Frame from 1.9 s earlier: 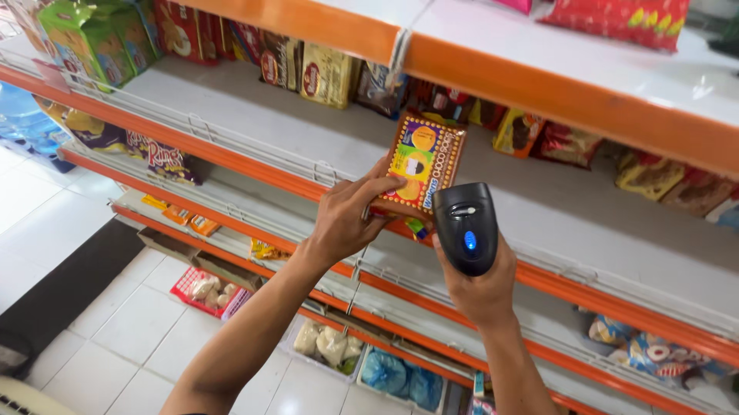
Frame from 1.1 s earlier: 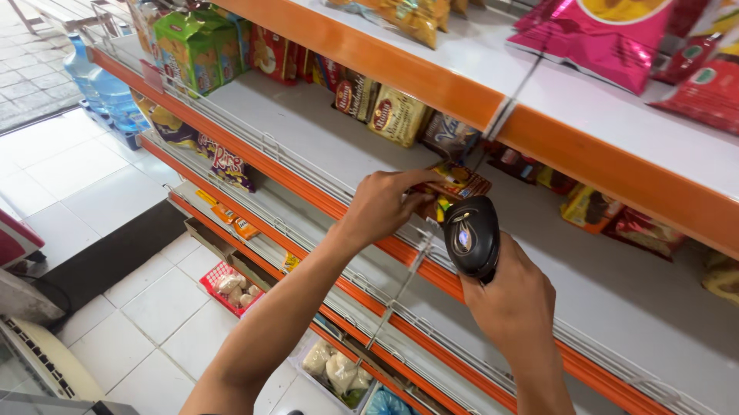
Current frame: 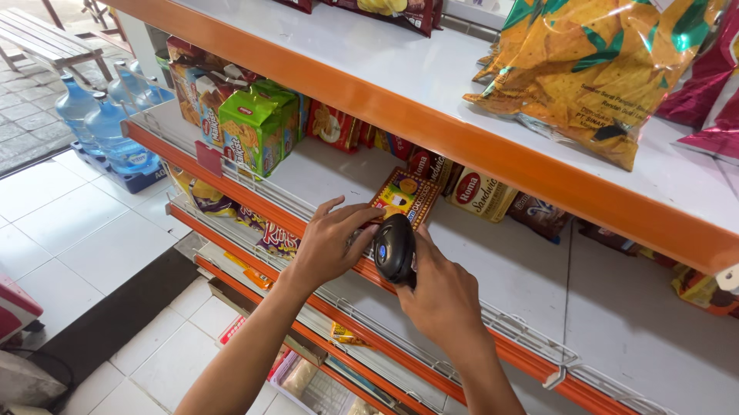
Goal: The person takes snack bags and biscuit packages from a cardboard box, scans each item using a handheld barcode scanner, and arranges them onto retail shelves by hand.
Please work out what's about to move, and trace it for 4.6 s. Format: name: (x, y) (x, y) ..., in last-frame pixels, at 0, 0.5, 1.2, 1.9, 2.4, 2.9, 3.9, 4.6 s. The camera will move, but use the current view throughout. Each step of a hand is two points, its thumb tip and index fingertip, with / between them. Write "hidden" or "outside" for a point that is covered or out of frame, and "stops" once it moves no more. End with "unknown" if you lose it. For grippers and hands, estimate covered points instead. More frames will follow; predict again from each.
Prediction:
black handheld barcode scanner: (394, 248) (451, 284) outside outside outside outside outside outside
left hand: (375, 228)/(381, 211) (401, 269)/(402, 252) outside outside outside outside outside outside
right hand: (395, 280)/(412, 227) (451, 317)/(475, 265) outside outside outside outside outside outside

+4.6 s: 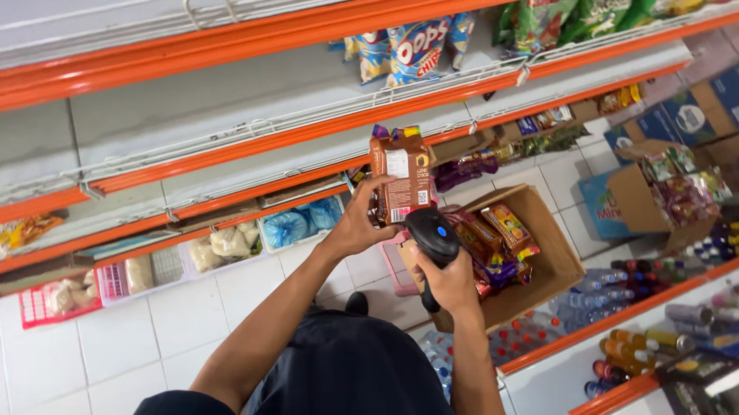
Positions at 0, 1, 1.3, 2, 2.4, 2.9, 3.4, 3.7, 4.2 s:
black handheld barcode scanner: (433, 236) (406, 178) (377, 182) (267, 176) (88, 112) outside outside outside (114, 52)
brown choco biscuit pack: (401, 175) (351, 172) (332, 186) (197, 190) outside outside outside outside outside
left hand: (398, 229)/(393, 177) (351, 199)/(332, 171) (343, 218)/(299, 179) (178, 219)/(159, 197) outside outside outside outside (26, 69)/(0, 49)
right hand: (415, 251)/(419, 249) (386, 193)/(388, 183) (354, 211)/(360, 187) (243, 207)/(237, 179) (59, 149)/(57, 123) outside outside outside (102, 92)/(107, 61)

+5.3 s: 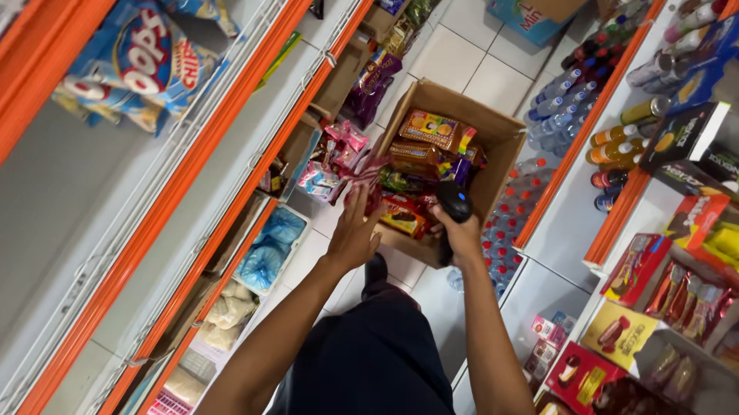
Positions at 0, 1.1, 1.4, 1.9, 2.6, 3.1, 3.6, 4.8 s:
black handheld barcode scanner: (453, 206) (453, 161) (461, 175) (470, 189) (399, 191) (372, 215) (331, 254) (300, 206)
brown choco biscuit pack: (416, 159) (406, 179) (415, 198) (421, 205) (357, 225) (288, 214) (266, 223) (267, 253)
left hand: (379, 237)/(385, 203) (392, 233)/(383, 184) (407, 239)/(412, 188) (412, 227)/(412, 194) (352, 243)/(338, 216) (290, 230)/(286, 218) (276, 238)/(265, 224) (268, 284)/(253, 265)
right hand: (438, 207)/(438, 201) (432, 173)/(450, 160) (442, 192)/(448, 177) (457, 198)/(458, 183) (381, 220)/(381, 192) (362, 238)/(363, 221) (334, 275)/(324, 249) (298, 211)/(295, 204)

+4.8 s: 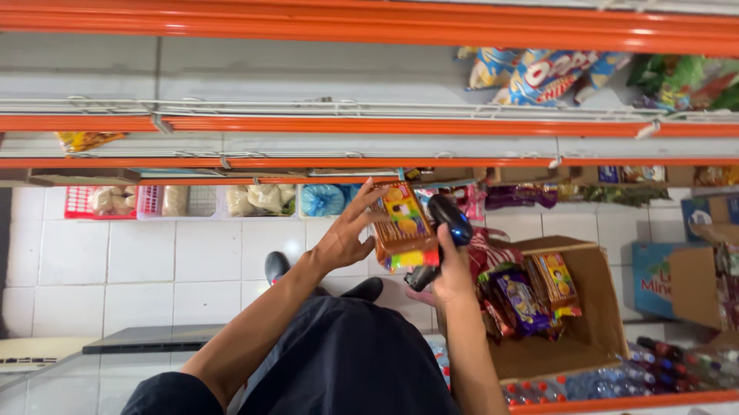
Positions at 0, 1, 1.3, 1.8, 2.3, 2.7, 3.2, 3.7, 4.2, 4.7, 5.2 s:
black handheld barcode scanner: (447, 222) (250, 144) (156, 33) outside outside outside (297, 94) (462, 272) (542, 318) (555, 317) (567, 312)
brown choco biscuit pack: (402, 222) (152, 152) (16, 13) outside outside outside outside hidden hidden hidden hidden
brown choco biscuit pack: (555, 280) (555, 280) (555, 280) (555, 280) (555, 280) (555, 280) (555, 280) (555, 280) (555, 280) (547, 268) (538, 276)
left hand: (371, 236)/(388, 218) (108, 196)/(90, 142) (92, 141)/outside outside outside outside (277, 93)/(271, 63) (428, 256)/(450, 239) (461, 263)/(482, 244) (466, 262)/(486, 248) (495, 301)/(527, 256)
right hand: (446, 224)/(442, 216) (221, 187)/(221, 158) (122, 78)/(121, 29) outside outside outside (285, 116)/(301, 69) (437, 270)/(448, 273) (533, 298)/(533, 302) (544, 298)/(549, 311) (545, 298)/(564, 301)

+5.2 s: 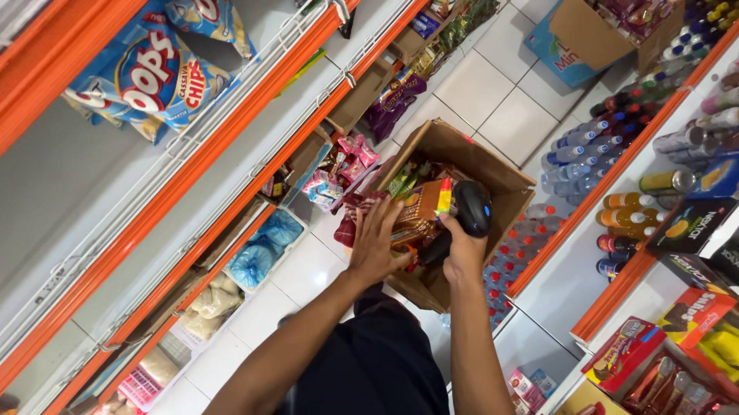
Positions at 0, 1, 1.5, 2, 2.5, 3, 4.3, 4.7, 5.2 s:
black handheld barcode scanner: (469, 211) (348, 242) (241, 286) (176, 378) (164, 379) (73, 339) outside outside outside
brown choco biscuit pack: (418, 212) (281, 280) (158, 350) (47, 402) (38, 403) outside outside outside outside
left hand: (412, 255)/(397, 204) (291, 313)/(245, 249) (210, 385)/(162, 345) (148, 396)/(75, 389) (133, 383)/(71, 393) outside outside outside unknown
right hand: (445, 216)/(460, 203) (328, 270)/(332, 245) (232, 310)/(233, 294) (178, 407)/(185, 395) (173, 409)/(169, 388) (69, 355)/(68, 339) outside outside outside

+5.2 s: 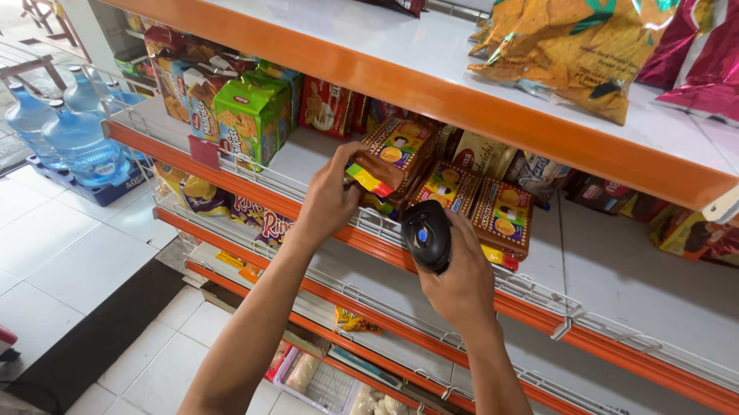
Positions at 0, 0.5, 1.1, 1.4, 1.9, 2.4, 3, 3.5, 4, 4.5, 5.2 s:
black handheld barcode scanner: (426, 235) (437, 282) outside outside outside outside outside outside outside outside outside
left hand: (353, 184)/(360, 145) (376, 229)/(357, 206) outside outside outside outside outside outside outside outside outside
right hand: (414, 251)/(435, 221) (435, 299)/(451, 258) outside outside outside outside outside outside outside outside outside

